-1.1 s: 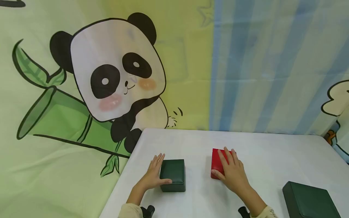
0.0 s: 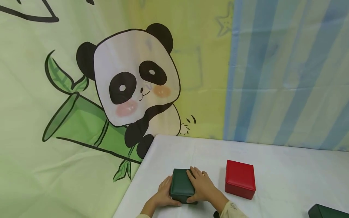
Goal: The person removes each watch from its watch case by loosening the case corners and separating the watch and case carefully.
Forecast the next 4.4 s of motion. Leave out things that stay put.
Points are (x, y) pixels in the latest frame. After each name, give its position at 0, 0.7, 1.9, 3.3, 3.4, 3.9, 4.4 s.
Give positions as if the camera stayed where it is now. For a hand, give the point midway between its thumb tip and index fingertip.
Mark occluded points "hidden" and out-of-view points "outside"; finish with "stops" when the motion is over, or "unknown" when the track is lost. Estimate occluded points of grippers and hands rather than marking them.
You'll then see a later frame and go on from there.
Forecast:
small dark green watch case: (184, 186) (183, 186) (185, 180) (184, 178) stops
blue-gray wristwatch: hidden hidden (183, 185) (183, 182) (184, 181) (190, 180) (194, 184)
white watch cushion: hidden hidden (184, 189) (184, 185) (184, 184) (191, 184) (194, 188)
left hand: (177, 189) (177, 190) (177, 189) (177, 188) (177, 189) (178, 190) (192, 189)
right hand: (185, 187) (185, 182) (190, 153) (181, 185) (181, 184) (187, 184) (190, 188)

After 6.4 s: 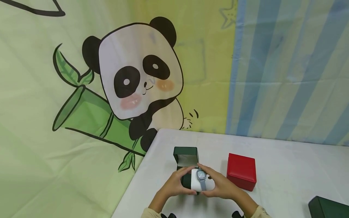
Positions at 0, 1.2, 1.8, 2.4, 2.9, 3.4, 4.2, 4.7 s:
blue-gray wristwatch: (201, 175) (205, 167) (202, 176) (194, 168) stops
white watch cushion: (197, 180) (190, 179) (185, 177) (186, 175) (187, 177) stops
left hand: (195, 180) (188, 179) (183, 178) (183, 176) (185, 177) (184, 178) (183, 178) (177, 177)
right hand: (197, 179) (205, 169) (205, 180) (187, 175) (187, 179) stops

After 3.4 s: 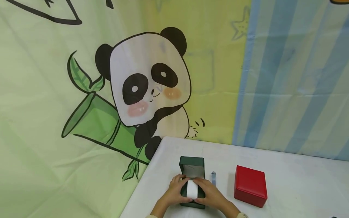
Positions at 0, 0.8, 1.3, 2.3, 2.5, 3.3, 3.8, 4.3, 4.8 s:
small dark green watch case: (193, 179) (193, 179) (193, 179) (191, 183) (191, 184) (190, 189) stops
left hand: (190, 189) (189, 189) (183, 188) (183, 191) (183, 191) (184, 191) (182, 190) (201, 183) (239, 189)
right hand: (192, 191) (191, 192) (192, 192) (194, 164) (193, 167) (192, 195) (194, 196) (235, 178) (254, 188)

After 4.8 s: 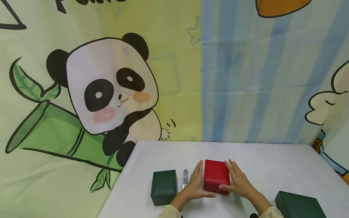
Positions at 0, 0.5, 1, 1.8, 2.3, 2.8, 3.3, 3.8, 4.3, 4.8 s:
red watch case: (216, 177) (216, 176) (217, 175) (217, 174) (217, 169) (217, 168) (217, 168) stops
right hand: (220, 174) (219, 179) (220, 172) (221, 160) (225, 151) (212, 167) (215, 179) (213, 173) (211, 180) (210, 180)

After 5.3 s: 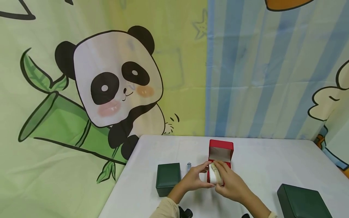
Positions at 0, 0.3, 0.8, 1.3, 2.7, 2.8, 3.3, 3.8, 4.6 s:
cream wristwatch: (217, 172) (218, 170) (221, 172) (222, 171) (225, 172) (225, 172) (226, 172) (227, 176) (231, 178)
white watch cushion: (214, 174) (216, 175) (218, 177) (217, 175) (218, 175) (218, 175) (219, 176) (220, 180) (221, 182)
left hand: (213, 175) (213, 175) (216, 178) (215, 175) (217, 176) (217, 176) (217, 177) (217, 178) (219, 180)
right hand: (215, 174) (213, 171) (215, 177) (216, 175) (218, 176) (218, 176) (219, 175) (221, 178) (224, 178)

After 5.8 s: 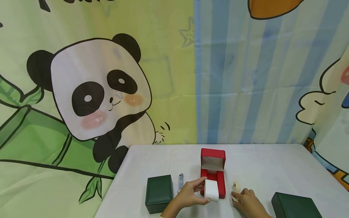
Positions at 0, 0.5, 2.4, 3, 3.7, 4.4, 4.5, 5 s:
red watch case: (213, 171) (213, 171) (213, 171) (212, 170) (212, 176) (213, 182) stops
white watch cushion: (212, 190) (211, 186) (212, 182) (212, 182) hidden hidden hidden hidden
right hand: (232, 202) (223, 190) (211, 183) (219, 153) (215, 175) (216, 189) (216, 189) (255, 184)

